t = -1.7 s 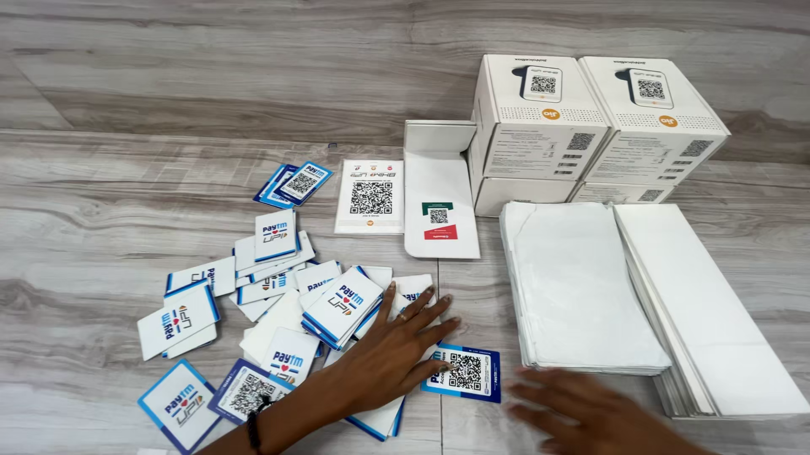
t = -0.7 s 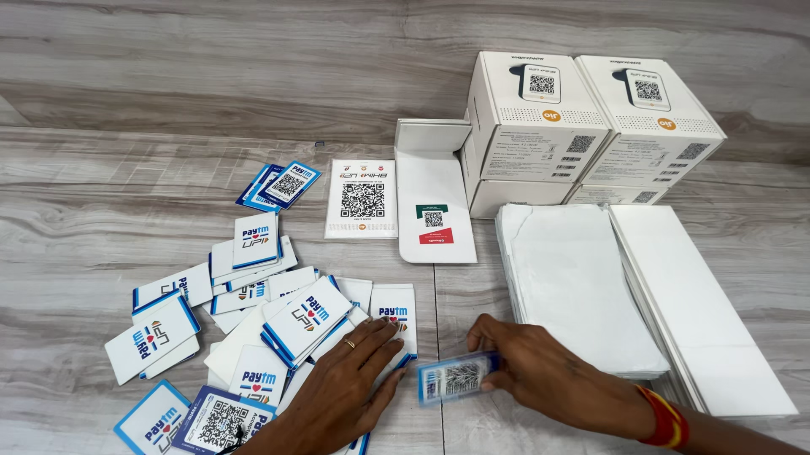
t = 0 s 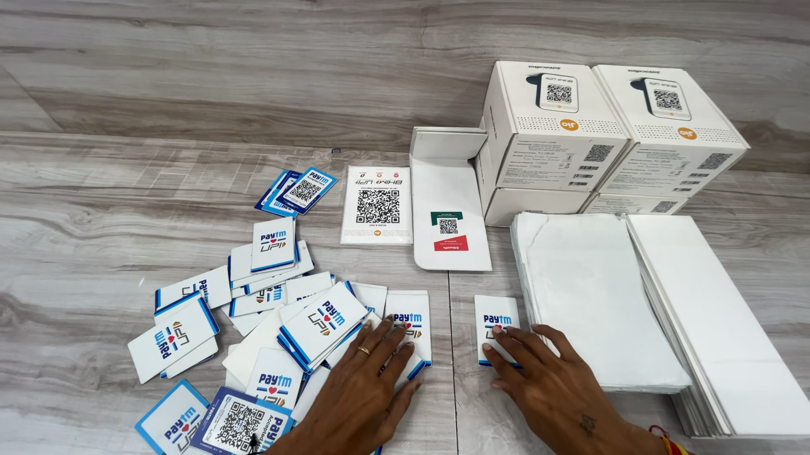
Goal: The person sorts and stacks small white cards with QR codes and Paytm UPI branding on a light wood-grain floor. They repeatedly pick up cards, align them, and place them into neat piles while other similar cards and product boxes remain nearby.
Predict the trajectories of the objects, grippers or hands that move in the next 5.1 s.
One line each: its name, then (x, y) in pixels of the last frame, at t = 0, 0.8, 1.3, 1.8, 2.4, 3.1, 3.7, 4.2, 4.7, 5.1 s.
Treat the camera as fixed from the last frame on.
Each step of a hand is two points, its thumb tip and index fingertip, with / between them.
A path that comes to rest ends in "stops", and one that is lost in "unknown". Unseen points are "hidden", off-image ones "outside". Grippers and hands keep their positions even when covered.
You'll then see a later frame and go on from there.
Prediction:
white Paytm UPI card: (325, 322) (329, 315) (425, 330) (464, 325) (476, 326) (465, 325) stops
white Paytm UPI card: hidden hidden (319, 329) (319, 329) (319, 329) (349, 319) (338, 320) (327, 320) (477, 368) (497, 342)
left hand: (416, 386)/(408, 350) (339, 345)/(317, 288) (411, 314)/(402, 259) (471, 365)/(434, 283) (481, 383)/(447, 297) (329, 337)/(330, 298) (339, 350)/(324, 285) (329, 296)/(323, 257) (476, 352)/(468, 346) (477, 359)/(469, 306)
right hand: (497, 387)/(490, 354) (507, 383)/(502, 345) (507, 379)/(495, 344) (513, 378)/(506, 341) (509, 380)/(501, 348) (489, 389)/(482, 346) (482, 387)/(478, 335) (489, 384)/(483, 332) (496, 390)/(491, 317) (509, 396)/(485, 308)

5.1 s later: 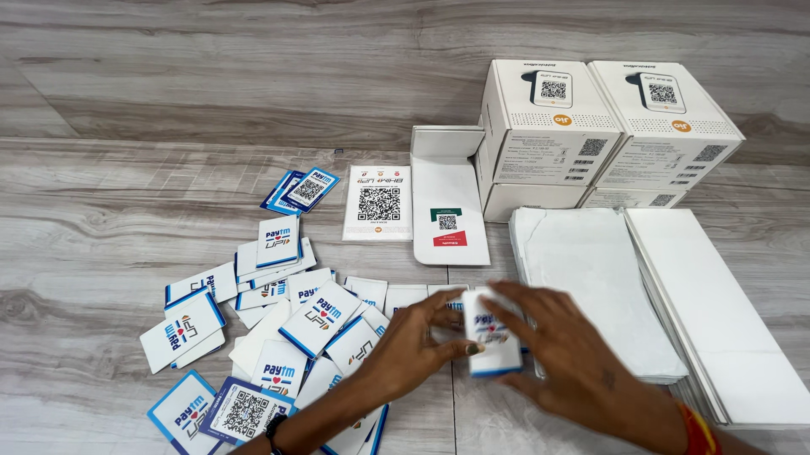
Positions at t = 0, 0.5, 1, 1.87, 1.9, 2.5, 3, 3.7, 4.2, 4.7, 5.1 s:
white Paytm UPI card: (491, 332) (501, 317) (501, 318) (499, 306) (499, 306) (497, 297) (497, 297) hidden hidden hidden hidden
white Paytm UPI card: (405, 300) (405, 300) (405, 300) (405, 300) (405, 300) (380, 354) (367, 336) (385, 313) (492, 318) stops
left hand: (472, 348)/(465, 298) (446, 356)/(442, 284) (441, 356)/(440, 287) (366, 374)/(384, 292) (362, 376)/(383, 293) (365, 375)/(370, 309) (368, 344)/(395, 314) (407, 301)/(428, 253) (451, 357)/(447, 300) (456, 357)/(454, 295) (455, 356)/(453, 295)
right hand: (504, 386)/(480, 300) (521, 360)/(500, 305) (519, 357)/(493, 283) (478, 361)/(462, 288) (470, 362)/(454, 289) (439, 380)/(407, 307) (406, 314)/(401, 289) (422, 368)/(399, 239) (533, 362)/(496, 277) (521, 355)/(484, 276) (517, 360)/(480, 279)

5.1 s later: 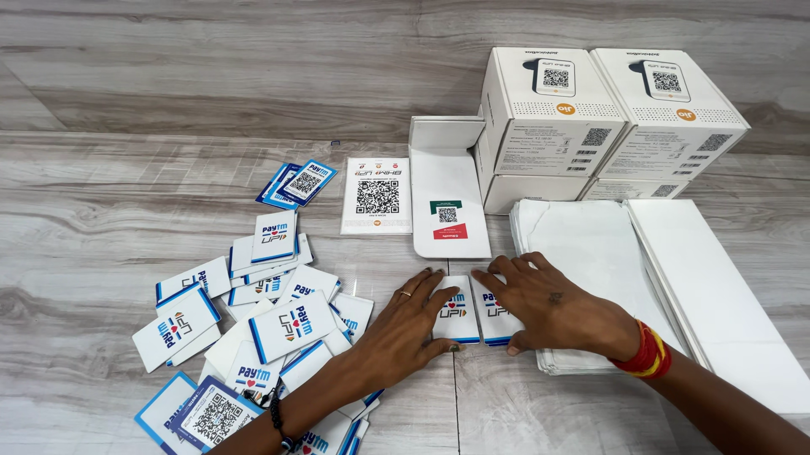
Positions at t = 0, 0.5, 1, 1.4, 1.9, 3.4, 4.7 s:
white Paytm UPI card: (456, 310) (450, 312) (438, 310) (425, 321) stops
white Paytm UPI card: (275, 236) (275, 236) (275, 236) (275, 236) (275, 236) (421, 282) (493, 304)
white Paytm UPI card: hidden hidden hidden hidden hidden (279, 240) (301, 235)
left hand: (456, 350)/(452, 289) (449, 353)/(446, 287) (436, 347)/(438, 284) (439, 347)/(437, 283) (438, 347)/(435, 281) (415, 276)/(422, 257) (313, 255)/(285, 213)
right hand: (518, 353)/(480, 271) (527, 357)/(495, 279) (515, 352)/(490, 275) (501, 353)/(462, 283) (505, 347)/(467, 289) (426, 338)/(413, 242) (505, 350)/(486, 272)

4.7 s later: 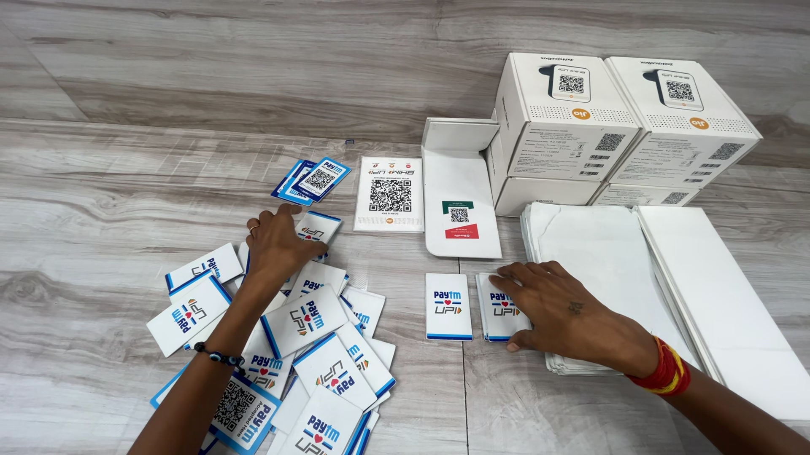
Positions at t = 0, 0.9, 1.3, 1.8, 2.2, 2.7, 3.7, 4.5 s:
white Paytm UPI card: (315, 233) (387, 283) (406, 243) (457, 280) (458, 290) (451, 306) (447, 308) hidden
white Paytm UPI card: (305, 320) (305, 320) (305, 320) (305, 320) hidden hidden (317, 313) (468, 313)
left hand: (324, 253)/(298, 211) (384, 305)/(373, 257) (395, 251)/(398, 231) (450, 281)/(448, 265) (447, 292)/(450, 274) (426, 301)/(416, 271) (319, 268)/(327, 255) (445, 289)/(446, 275)
right hand: (514, 352)/(496, 275) (476, 325)/(464, 273) (457, 312)/(454, 234) (458, 334)/(454, 219) (460, 351)/(455, 235) (462, 355)/(447, 274) (445, 353)/(427, 276) (471, 361)/(455, 265)

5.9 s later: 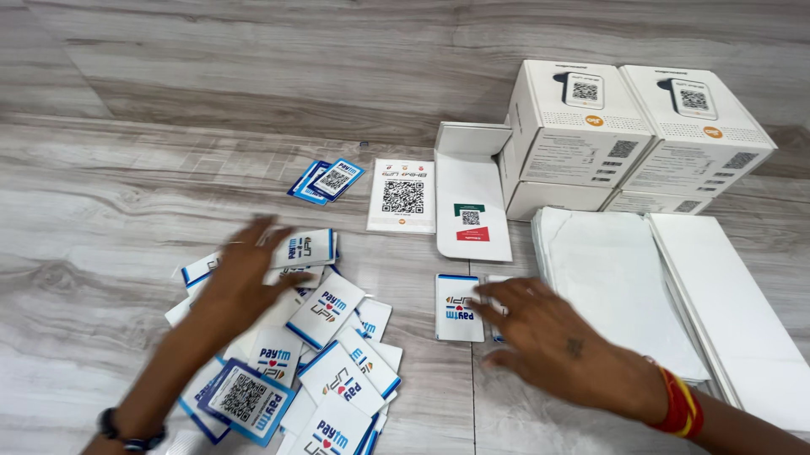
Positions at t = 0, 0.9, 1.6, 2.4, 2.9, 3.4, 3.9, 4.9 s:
white Paytm UPI card: hidden (368, 303) (428, 293) (460, 304) (459, 305) (458, 305) (458, 306) hidden
white Paytm UPI card: hidden hidden (380, 301) (380, 301) (381, 301) (386, 305) (491, 298) (486, 290)
left hand: (311, 281)/(290, 230) (356, 343)/(346, 294) (379, 321)/(355, 271) (364, 297)/(358, 270) (360, 299)/(358, 274) (360, 299)/(359, 275) (361, 298)/(359, 273) (372, 302)/(363, 278)
right hand: (490, 364)/(471, 301) (367, 355)/(375, 292) (437, 345)/(430, 255) (463, 356)/(458, 269) (397, 350)/(384, 265) (402, 351)/(382, 263) (508, 346)/(475, 252) (411, 356)/(389, 273)

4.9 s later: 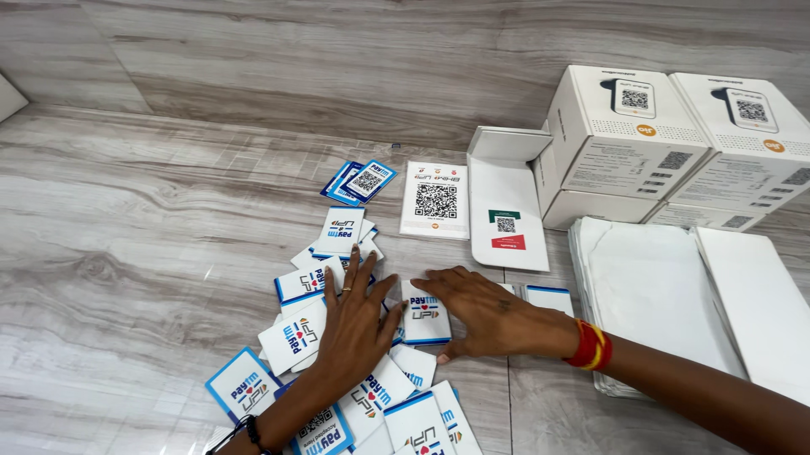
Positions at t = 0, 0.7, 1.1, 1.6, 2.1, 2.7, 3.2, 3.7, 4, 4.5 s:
white Paytm UPI card: (425, 311) (445, 309) (498, 312) (493, 320) (493, 320) (493, 320) hidden hidden hidden hidden
white Paytm UPI card: (339, 231) (339, 231) (337, 230) (389, 260) (405, 308) (484, 292) (490, 310) stops
white Paytm UPI card: hidden hidden hidden hidden hidden (399, 306) (399, 306) (399, 306) (400, 312) (434, 308)
left hand: (401, 307)/(392, 283) (393, 298)/(383, 271) (350, 274)/(340, 239) (368, 305)/(379, 278) (368, 337)/(391, 291) (368, 336)/(389, 279) (369, 336)/(389, 284) stops
right hand: (442, 364)/(420, 279) (456, 353)/(435, 267) (502, 361)/(489, 276) (479, 346)/(467, 274) (443, 341)/(424, 295) (495, 297)/(491, 280) (495, 340)/(491, 327) (450, 346)/(439, 299) (447, 337)/(417, 311) (485, 318)/(468, 305)

